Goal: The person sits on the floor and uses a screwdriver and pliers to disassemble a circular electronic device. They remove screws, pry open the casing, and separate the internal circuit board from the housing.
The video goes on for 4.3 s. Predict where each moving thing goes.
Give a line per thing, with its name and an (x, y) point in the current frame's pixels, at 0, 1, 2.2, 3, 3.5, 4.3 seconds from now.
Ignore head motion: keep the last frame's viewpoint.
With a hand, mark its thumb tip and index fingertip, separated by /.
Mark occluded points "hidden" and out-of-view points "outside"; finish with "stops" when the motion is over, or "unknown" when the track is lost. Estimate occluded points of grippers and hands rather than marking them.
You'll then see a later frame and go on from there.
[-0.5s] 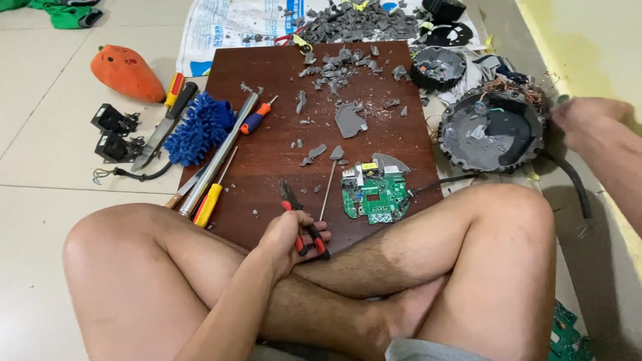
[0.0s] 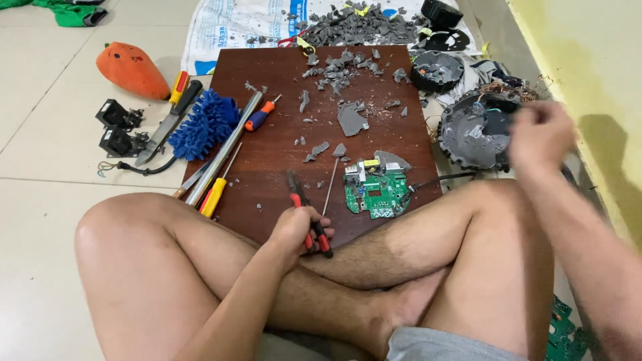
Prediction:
red and black pliers: (306, 214) (260, 196) stops
long thin screwdriver with dark handle: (325, 206) (314, 196) (317, 209) hidden hidden (309, 194)
green circuit board with black cable: (377, 187) (364, 181) (356, 195) (349, 195) (362, 189) (349, 193)
left hand: (313, 217)/(321, 217) (311, 208)/(304, 213) (307, 222)/(318, 215) (387, 188)/(382, 172) (333, 207)/(336, 205) (298, 207)/(311, 199)
right hand: (532, 115)/(526, 110) (361, 201)/(372, 191) (349, 194)/(369, 159) (353, 191)/(355, 166) (409, 153)/(395, 155) (362, 177)/(374, 162)

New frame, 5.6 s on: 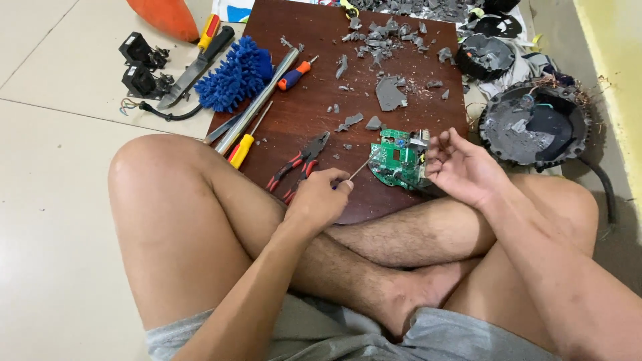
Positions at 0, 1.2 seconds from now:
long thin screwdriver with dark handle: (352, 176) (342, 161)
left hand: (345, 189)/(350, 183) (338, 174)/(339, 169)
right hand: (453, 125)/(444, 131) (426, 147)/(437, 141)

